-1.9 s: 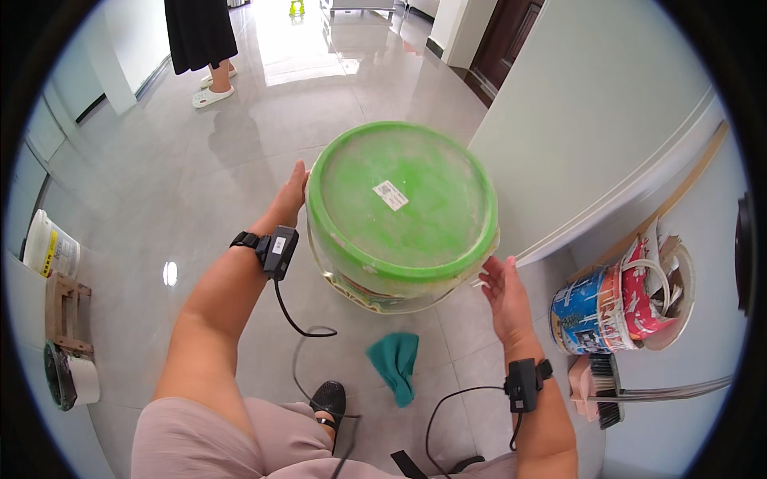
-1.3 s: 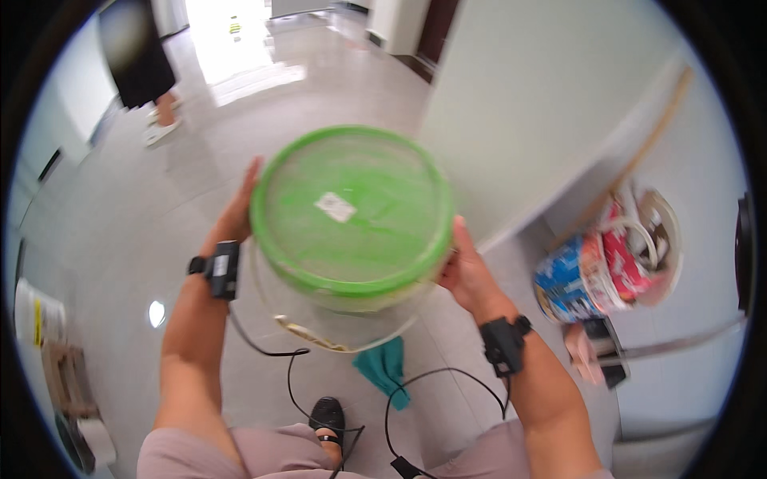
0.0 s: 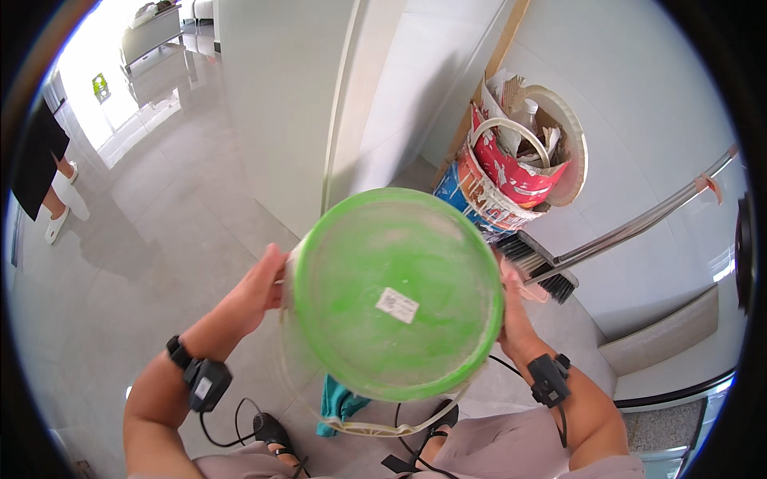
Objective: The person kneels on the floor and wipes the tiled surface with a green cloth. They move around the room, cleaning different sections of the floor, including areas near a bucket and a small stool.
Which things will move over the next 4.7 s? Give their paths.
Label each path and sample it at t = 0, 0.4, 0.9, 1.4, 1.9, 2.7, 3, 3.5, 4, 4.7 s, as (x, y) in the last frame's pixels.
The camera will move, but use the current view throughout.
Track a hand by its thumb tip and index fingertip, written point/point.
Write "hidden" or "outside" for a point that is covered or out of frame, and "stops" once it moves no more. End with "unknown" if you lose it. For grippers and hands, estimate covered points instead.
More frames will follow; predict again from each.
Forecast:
green lidded paint bucket: (394, 295) (448, 281) stops
teal cleaning cloth: (338, 405) (338, 405) (338, 405) (332, 386) (333, 299) (278, 256) (301, 266) (267, 231) (228, 221) (189, 247)
left hand: (272, 243)/(309, 261) (399, 198)/(420, 229) (228, 279)/(227, 282) (218, 333)/(197, 304) (222, 322)/(196, 295) (169, 322)/(150, 321) (172, 325)/(152, 324) (175, 326)/(155, 323) unknown
right hand: (514, 274)/(477, 284) (571, 285)/(537, 293) (468, 383)/(469, 386) (329, 408)/(357, 386) (348, 314)/(367, 293) (310, 278)/(310, 259) (318, 283)/(335, 273) (292, 231)/(300, 239) (262, 226)/(260, 211) (229, 260)/(225, 246)

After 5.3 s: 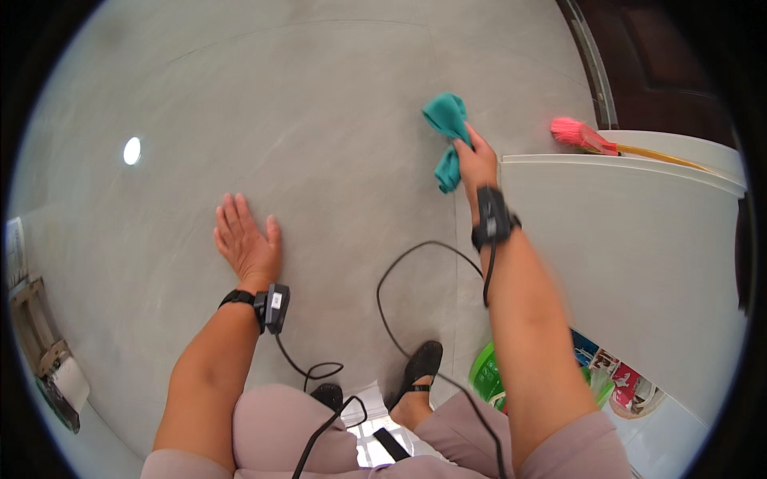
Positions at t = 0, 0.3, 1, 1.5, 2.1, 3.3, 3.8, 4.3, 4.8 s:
teal cleaning cloth: (447, 133) (466, 279) (455, 232) (451, 252) (459, 198) (464, 303) (447, 295) (454, 173) (367, 313)
left hand: (268, 220)/(237, 195) (268, 218)/(237, 194) (263, 209)/(234, 186) (286, 237)/(262, 192) (292, 268)/(273, 219) (412, 100)/(419, 69) stops
right hand: (460, 144)/(462, 128) (452, 289)/(465, 279) (450, 238)/(458, 225) (459, 263)/(452, 253) (470, 206)/(466, 199) (465, 294)/(469, 303) (445, 290)/(448, 296) (457, 184)/(467, 186) (353, 312)/(376, 316)

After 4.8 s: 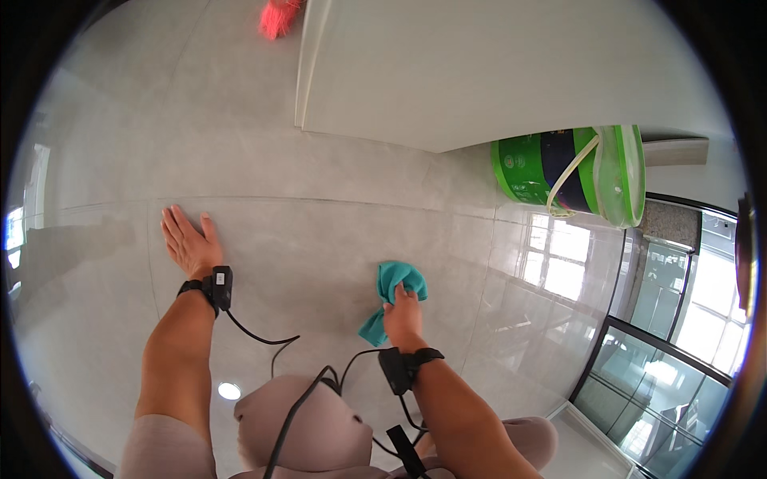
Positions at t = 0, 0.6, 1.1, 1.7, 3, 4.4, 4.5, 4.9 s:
teal cleaning cloth: (394, 293) (381, 285) (398, 281) (340, 163) (386, 180) (437, 168) (470, 187) (457, 311)
left hand: (203, 216)/(172, 206) (213, 164)/(196, 140) (404, 306)/(408, 277) (352, 177)/(336, 155) (382, 184)/(378, 172) (435, 179)/(445, 165) (464, 200)/(474, 191) (465, 308)/(466, 286)
right hand: (388, 307)/(401, 284) (377, 301)/(387, 272) (461, 316)/(470, 303) (463, 318)/(477, 304) (463, 319)/(477, 305) (455, 322)/(470, 307) (457, 321)/(471, 307) (464, 319)/(474, 306)

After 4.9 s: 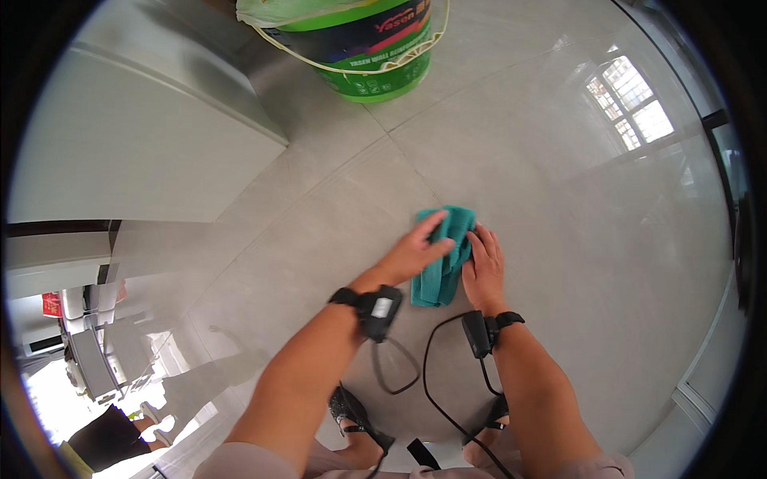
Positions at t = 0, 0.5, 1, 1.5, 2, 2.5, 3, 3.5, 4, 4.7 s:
teal cleaning cloth: (442, 253) (400, 233) (618, 310) (349, 269) (585, 201) (335, 254) (342, 251) (448, 301) (240, 310) (241, 262)
left hand: (442, 243)/(438, 218) (318, 284)/(299, 270) unknown
right hand: (472, 255)/(474, 232) (409, 275)/(408, 243) (616, 308)/(629, 297) (370, 286)/(360, 273) (572, 207)/(582, 189) (355, 283)/(342, 257) (468, 288)/(473, 253) (478, 290)/(473, 252) (474, 308)/(473, 250) (479, 320)/(476, 256)

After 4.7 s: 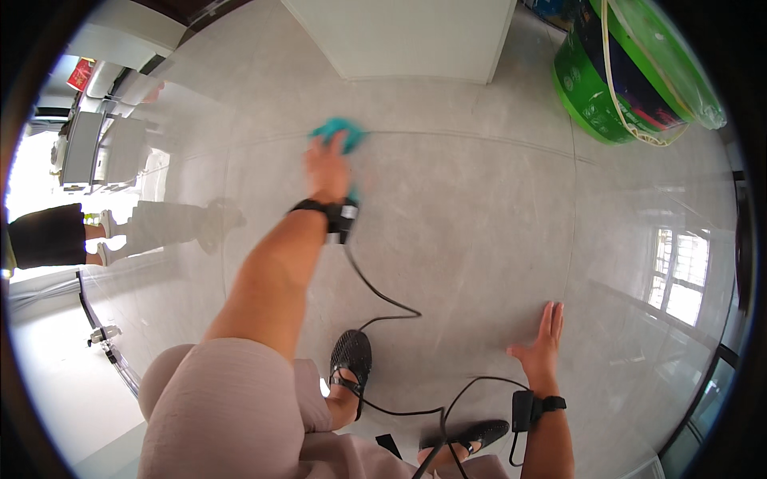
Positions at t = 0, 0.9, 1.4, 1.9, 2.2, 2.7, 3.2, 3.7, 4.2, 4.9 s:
teal cleaning cloth: (339, 139) (404, 96) (315, 135) (463, 380) (518, 349) (510, 347) (535, 349) (537, 359) (545, 465) (589, 409)
left hand: (342, 161)/(344, 136) (398, 122)/(409, 100) (308, 152)/(316, 130) (458, 388)/(472, 394) (505, 351)/(526, 344) (520, 333)/(525, 319) (534, 321)/(536, 301) (552, 349)/(553, 338) (515, 298)/(531, 274) (486, 304)/(508, 281)
right hand: (514, 351)/(553, 302) (511, 354)/(552, 303) (505, 351)/(544, 299) (525, 349)/(530, 337) (552, 361)/(550, 354) (524, 356)/(530, 333) (552, 365)/(544, 359) (534, 353)/(540, 337) (542, 465)/(547, 467) (573, 420)/(581, 415)

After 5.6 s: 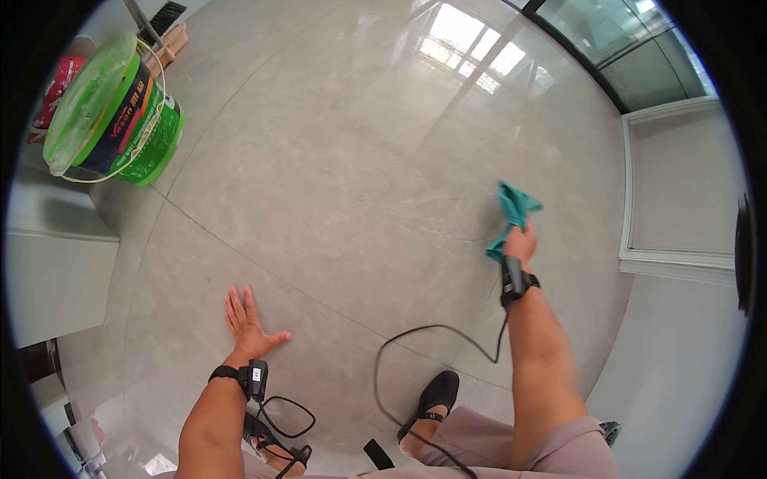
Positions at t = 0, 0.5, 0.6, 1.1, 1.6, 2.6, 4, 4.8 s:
teal cleaning cloth: (513, 216) (387, 147) (313, 201) (410, 201) (408, 110) (436, 253) (331, 342) (268, 334)
right hand: (515, 222)/(519, 214) (408, 173)/(404, 164) (341, 221)/(334, 210) (428, 219)/(424, 210) (422, 135)/(419, 123) (445, 275)/(442, 258) (352, 362)/(336, 354) (330, 281)/(323, 284)

